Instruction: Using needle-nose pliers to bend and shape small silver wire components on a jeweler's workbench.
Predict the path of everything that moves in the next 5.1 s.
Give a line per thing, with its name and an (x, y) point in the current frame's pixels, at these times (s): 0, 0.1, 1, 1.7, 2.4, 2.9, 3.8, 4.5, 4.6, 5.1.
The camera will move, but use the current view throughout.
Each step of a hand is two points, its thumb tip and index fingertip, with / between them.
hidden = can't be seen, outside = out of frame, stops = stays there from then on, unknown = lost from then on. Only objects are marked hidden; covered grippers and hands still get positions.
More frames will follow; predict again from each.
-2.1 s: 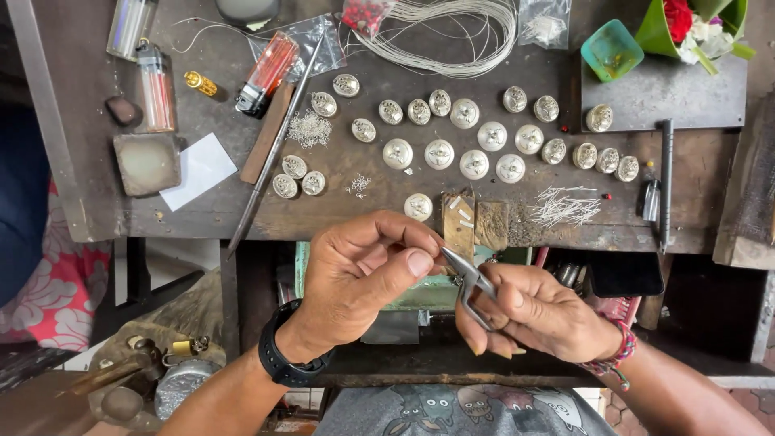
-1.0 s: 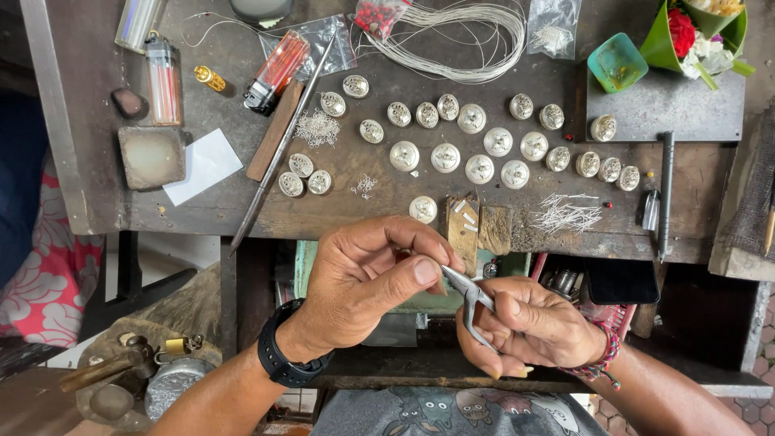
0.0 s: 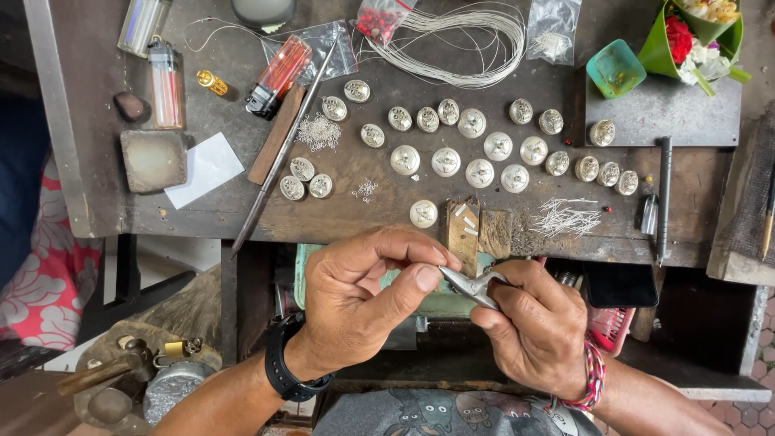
steel needle-nose pliers: (471, 288) (468, 288) (474, 292) (473, 295) (476, 285) (474, 283) (515, 291) (497, 293) (493, 290) (485, 291)
small silver wire piece: (438, 268) (438, 268) (441, 273) (441, 278) (444, 267) (442, 263) (463, 277) (455, 274) (452, 274) (448, 270)
left hand: (433, 271)/(441, 263) (429, 272)/(439, 266) (437, 281)/(438, 270) (435, 279)/(439, 272) (441, 272)/(452, 261) (439, 273)/(450, 259) (451, 273)/(468, 275) (456, 284)/(465, 269) (455, 283)/(464, 268) (443, 277)/(460, 265)
right hand: (483, 316)/(490, 297) (486, 316)/(494, 311) (495, 318)/(498, 333) (506, 317)/(481, 347) (491, 310)/(495, 293) (480, 309)/(500, 293) (547, 311)/(564, 315) (525, 314)/(523, 315) (517, 315)/(519, 315) (505, 318)/(508, 317)

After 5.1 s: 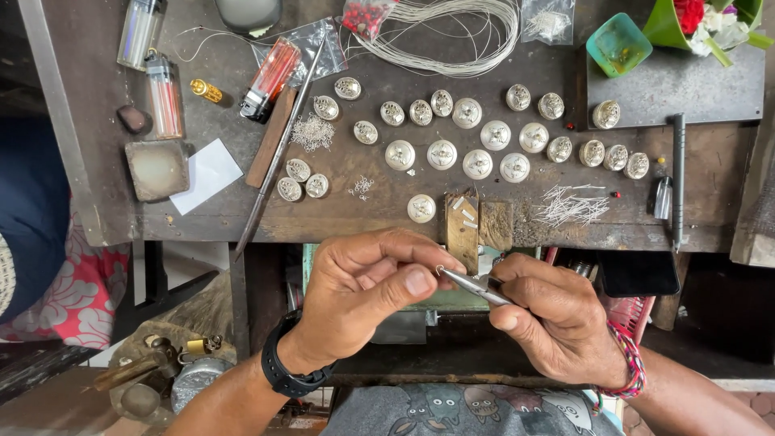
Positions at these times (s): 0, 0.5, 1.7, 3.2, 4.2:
steel needle-nose pliers: (480, 288) (474, 292) (463, 281) (468, 288) (461, 295)
small silver wire piece: (438, 269) (434, 273) (423, 261) (425, 264) (422, 269)
left hand: (428, 278)/(447, 265) (423, 270)/(444, 269) (409, 254)/(424, 258) (412, 263)/(421, 256) (408, 262)/(408, 259)
right hand: (499, 316)/(506, 313) (496, 319)/(500, 314) (487, 310)/(474, 302) (502, 305)/(516, 337) (486, 315)/(507, 347)

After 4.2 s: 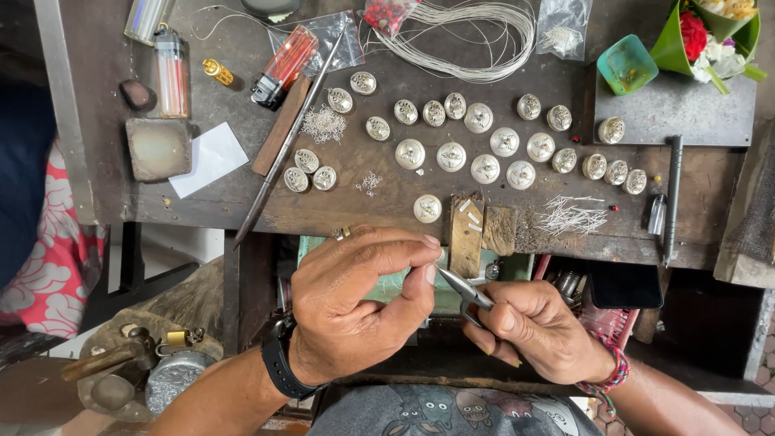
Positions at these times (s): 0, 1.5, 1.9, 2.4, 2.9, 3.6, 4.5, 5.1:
steel needle-nose pliers: (470, 294) (466, 282) (467, 281) (470, 281) (469, 274) stops
small silver wire piece: (437, 265) (432, 252) stops
left hand: (429, 256)/(432, 253) (427, 244)/(436, 250) (428, 242)/(438, 250) (427, 241)/(437, 249) (429, 243)/(437, 243) (424, 240)/(440, 244) (431, 248)/(439, 244) (428, 242)/(428, 247)
right hand: (496, 315)/(511, 348) (494, 299)/(464, 338) (497, 295)/(509, 334) (501, 295)/(482, 337) (485, 301)/(489, 292) (482, 303)/(491, 300) (491, 296)/(495, 305) (483, 297)/(483, 293)

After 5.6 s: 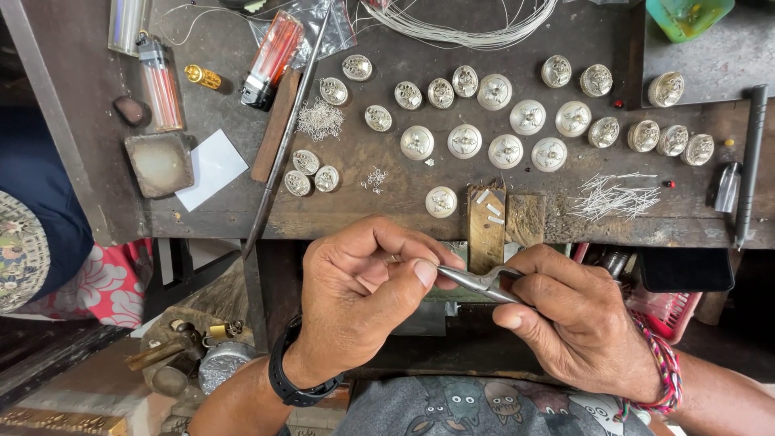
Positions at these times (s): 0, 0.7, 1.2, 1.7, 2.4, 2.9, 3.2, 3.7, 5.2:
steel needle-nose pliers: (486, 283) (491, 292) (491, 292) (489, 291) (500, 303) (517, 345) (598, 364) (604, 321) (516, 276)
small silver wire piece: (437, 266) (441, 269) (444, 269) (443, 270) hidden hidden hidden hidden (465, 252)
left hand: (434, 263)/(433, 270) (436, 268)/(442, 271) (435, 261)/(454, 267) (437, 260)/(453, 268) (417, 269)/(431, 270) (352, 265)/(373, 261) (509, 332)/(520, 335) (522, 334)/(529, 329) (458, 260)/(464, 249)
right hand: (504, 315)/(510, 303) (508, 314)/(532, 325) (519, 317)/(538, 329) (514, 317)/(538, 328) (525, 337)/(539, 350) (543, 389)/(549, 364) (548, 381)/(595, 361) (555, 352)/(602, 360) (543, 310)/(545, 298)

